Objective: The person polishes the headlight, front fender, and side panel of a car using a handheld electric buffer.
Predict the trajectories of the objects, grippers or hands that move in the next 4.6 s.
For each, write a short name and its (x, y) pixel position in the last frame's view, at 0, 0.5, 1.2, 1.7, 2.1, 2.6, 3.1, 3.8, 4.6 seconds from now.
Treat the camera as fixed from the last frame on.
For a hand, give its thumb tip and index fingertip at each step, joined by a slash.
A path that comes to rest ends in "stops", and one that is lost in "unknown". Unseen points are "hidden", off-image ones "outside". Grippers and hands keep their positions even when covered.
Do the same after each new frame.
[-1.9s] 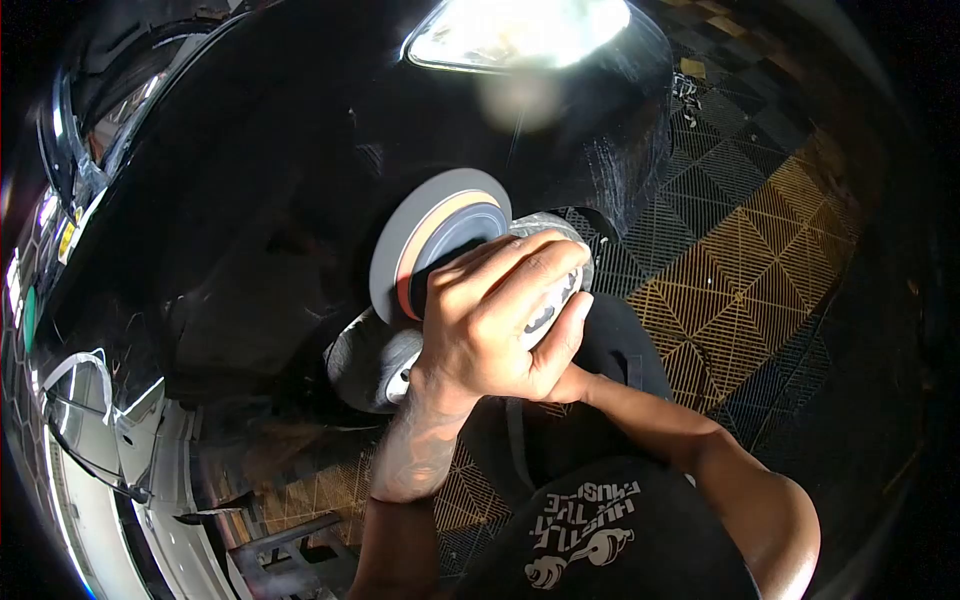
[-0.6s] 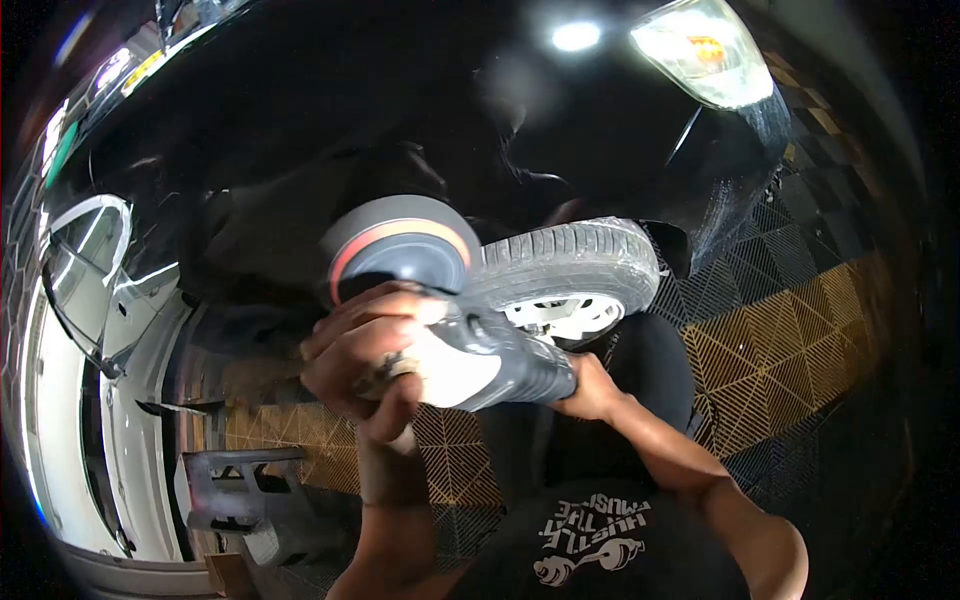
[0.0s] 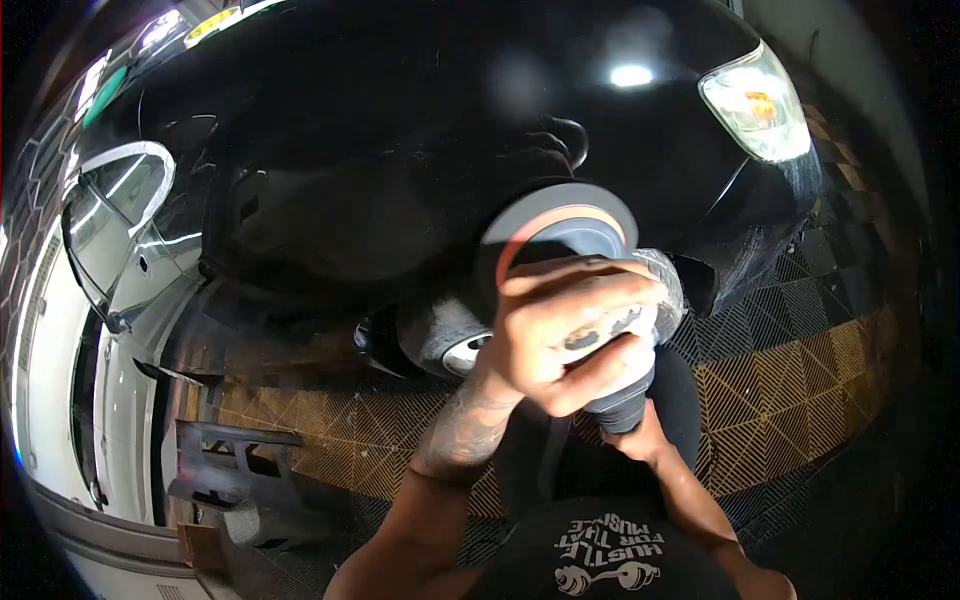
handheld electric buffer: (600, 330) (467, 337) (689, 306) (512, 340) (606, 335) (540, 346) (523, 352) (518, 303) (644, 251)
left hand: (625, 339)/(646, 286) (334, 319)/(338, 246) (752, 255)/(762, 217) (519, 380)/(534, 308) (659, 324)/(682, 278) (563, 377)/(561, 316) (544, 368)/(546, 321) (463, 237)/(469, 162) (679, 134)/(669, 88)
right hand: (599, 430)/(603, 409) (579, 445)/(581, 395) (635, 439)/(659, 413) (584, 436)/(588, 406) (605, 429)/(612, 406) (566, 416)/(570, 390) (561, 413)/(567, 378) (594, 423)/(606, 403) (664, 409)/(668, 385)

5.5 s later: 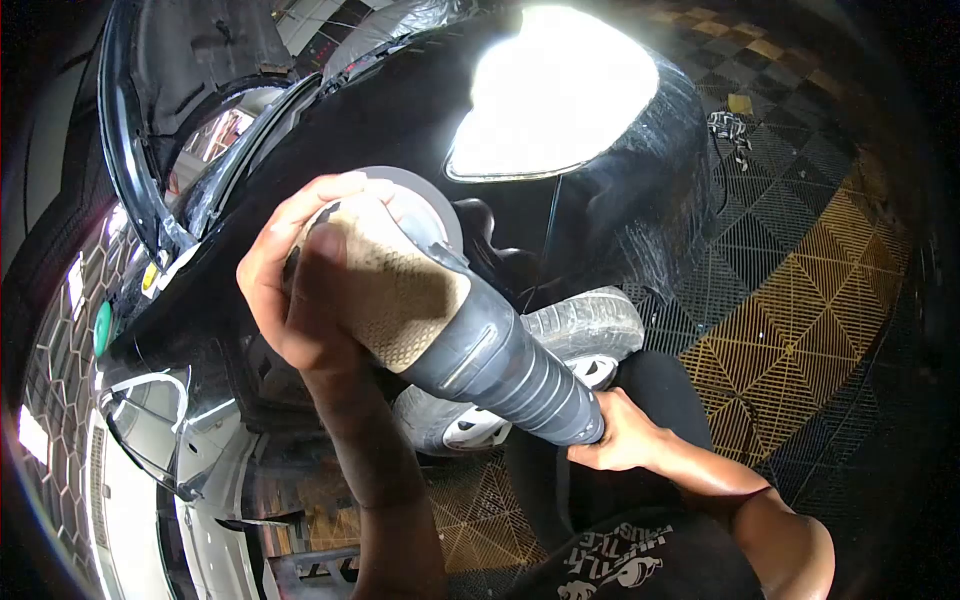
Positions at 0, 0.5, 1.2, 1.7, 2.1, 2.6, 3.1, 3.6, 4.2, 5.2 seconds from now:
handheld electric buffer: (450, 327) (451, 326) (519, 332) (412, 411) (576, 318) (670, 299) (599, 318) (605, 320) (516, 344) (518, 367)
left hand: (314, 244)/(332, 167) (321, 246)/(347, 194) (437, 270)/(433, 228) (295, 418)/(296, 357) (500, 237)/(496, 205) (621, 204)/(609, 184) (500, 270)/(484, 251) (523, 265)/(509, 220) (385, 340)/(370, 313) (445, 422)/(421, 395)
right hand: (572, 448)/(566, 423) (572, 449)/(568, 418) (593, 443)/(601, 409) (560, 465)/(558, 437) (640, 433)/(643, 402) (718, 429)/(713, 376) (669, 434)/(665, 376) (663, 431)/(665, 370) (612, 447)/(614, 406) (601, 452)/(608, 413)

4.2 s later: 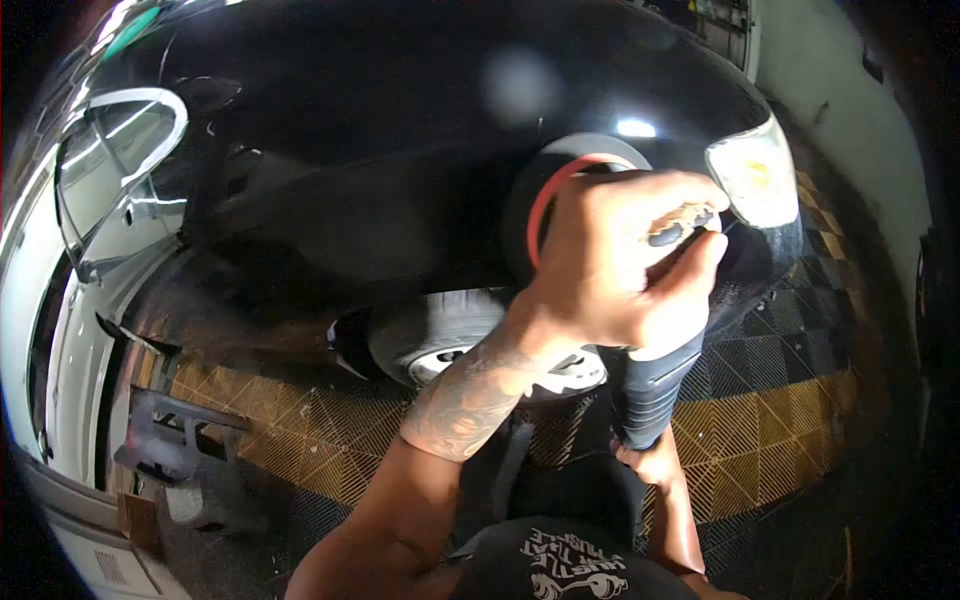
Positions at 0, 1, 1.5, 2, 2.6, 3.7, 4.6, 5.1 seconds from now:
handheld electric buffer: (653, 315) (599, 335) (419, 369) (491, 368) (576, 341) (589, 322) (571, 296) (687, 272)
left hand: (706, 241)/(712, 209) (640, 351)/(657, 311) (339, 376)/(341, 317) (472, 374)/(467, 309) (592, 306)/(618, 265) (604, 259)/(621, 212) (554, 197)/(587, 135) (762, 149)/(764, 126)
right hand: (610, 452)/(622, 416) (573, 452)/(591, 420) (503, 456)/(514, 402) (531, 462)/(545, 405) (550, 452)/(564, 432) (569, 455)/(587, 423) (586, 442)/(598, 412) (618, 434)/(624, 401)

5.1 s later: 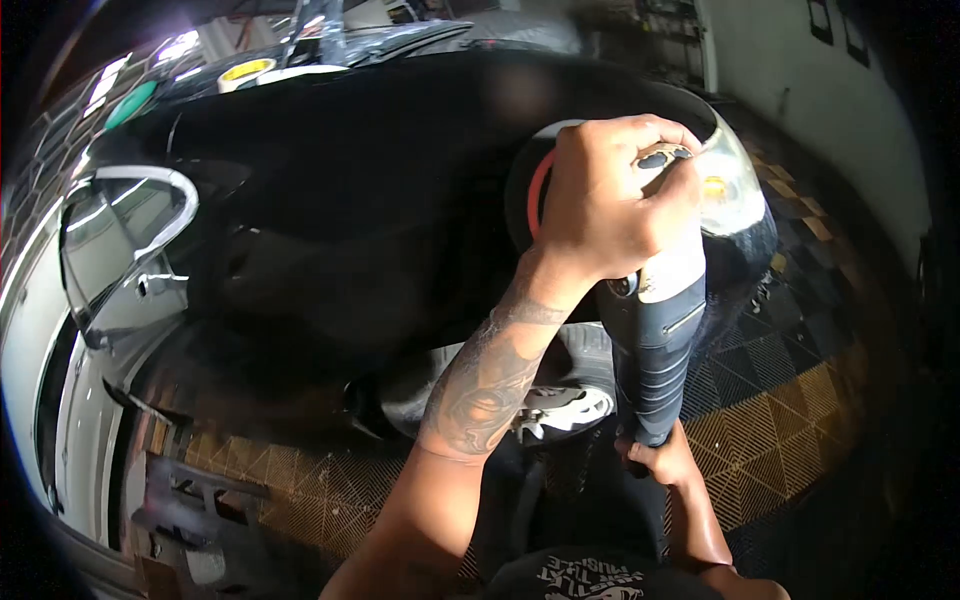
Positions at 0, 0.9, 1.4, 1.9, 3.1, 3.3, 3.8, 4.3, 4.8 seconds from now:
handheld electric buffer: (653, 292) (608, 264) (648, 245) (627, 250) (621, 255) (655, 256) (630, 232) (575, 390) (346, 272)
left hand: (686, 171)/(688, 149) (656, 122)/(646, 96) (681, 80)/(665, 85) (627, 64)/(657, 93) unknown
right hand: (622, 453)/(624, 422) (565, 478)/(565, 425) (600, 465)/(595, 410) (596, 466)/(587, 414) (573, 471)/(576, 442) (587, 465)/(591, 424) (559, 474)/(567, 450) (538, 475)/(542, 458) (472, 463)/(469, 433)

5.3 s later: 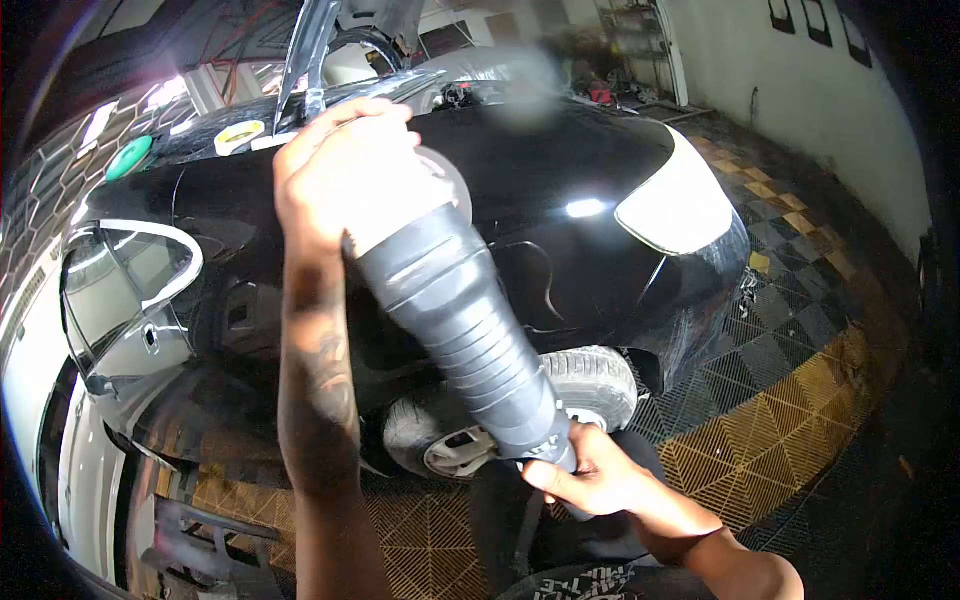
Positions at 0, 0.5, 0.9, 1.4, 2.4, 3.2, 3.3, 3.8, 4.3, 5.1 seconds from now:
handheld electric buffer: (435, 277) (610, 236) (476, 251) (306, 336) (581, 310) (367, 386) (360, 398) (467, 390) (648, 359) (422, 417)
left hand: (384, 143)/(400, 125) (603, 81)/(614, 85) (431, 104)/(458, 103) (228, 220)/(244, 194) (571, 194)/(578, 179) (269, 344)/(275, 302) (266, 366)/(270, 324) (389, 353)/(401, 305) (677, 283)/(672, 265) (338, 395)/(348, 357)
right hand: (525, 475)/(529, 463) (645, 432)/(623, 438) (569, 449)/(546, 460) (421, 492)/(428, 454) (598, 485)/(600, 449) (481, 489)/(483, 466) (483, 490)/(488, 466) (549, 496)/(542, 468) (621, 502)/(615, 477) (524, 503)/(527, 482)

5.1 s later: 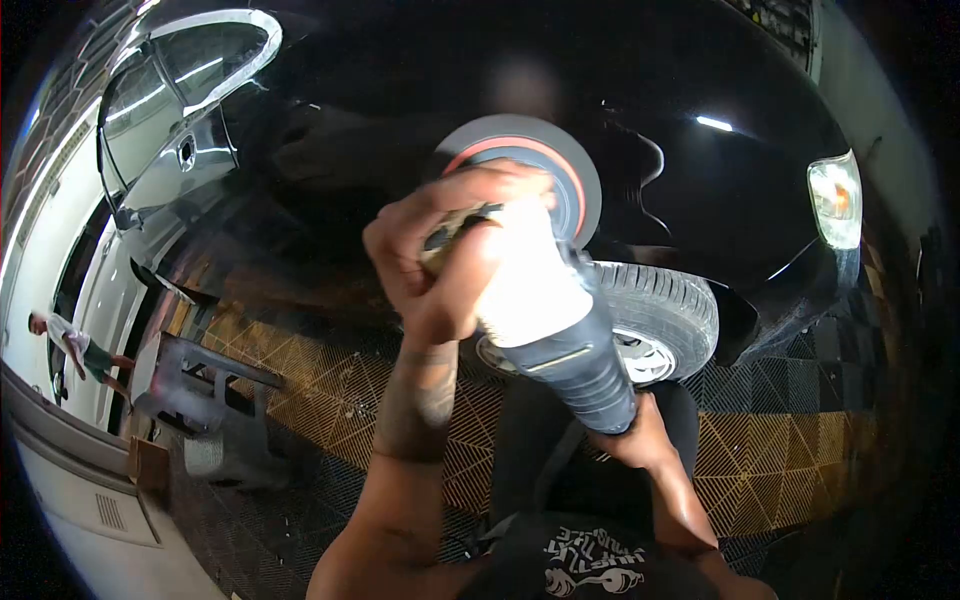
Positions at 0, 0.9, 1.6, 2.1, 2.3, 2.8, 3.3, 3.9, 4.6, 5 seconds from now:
handheld electric buffer: (540, 300) (618, 333) (489, 296) (637, 300) (701, 305) (772, 302) (585, 279) (655, 325) (630, 323) (479, 315)
left hand: (486, 236)/(514, 182) (641, 322)/(661, 286) (383, 223)/(409, 177) (631, 201)/(651, 146) (750, 211)/(763, 171) (856, 232)/(859, 212) (543, 163)/(568, 121) (692, 259)/(703, 214) (638, 271)/(662, 230) (402, 316)/(396, 251)
right hand: (590, 435)/(599, 410) (611, 440)/(620, 417) (570, 440)/(594, 387) (647, 450)/(657, 430) (670, 445)/(679, 428) (688, 437)/(715, 398) (614, 427)/(624, 412) (648, 453)/(658, 442) (632, 443)/(638, 432) (581, 429)/(592, 412)

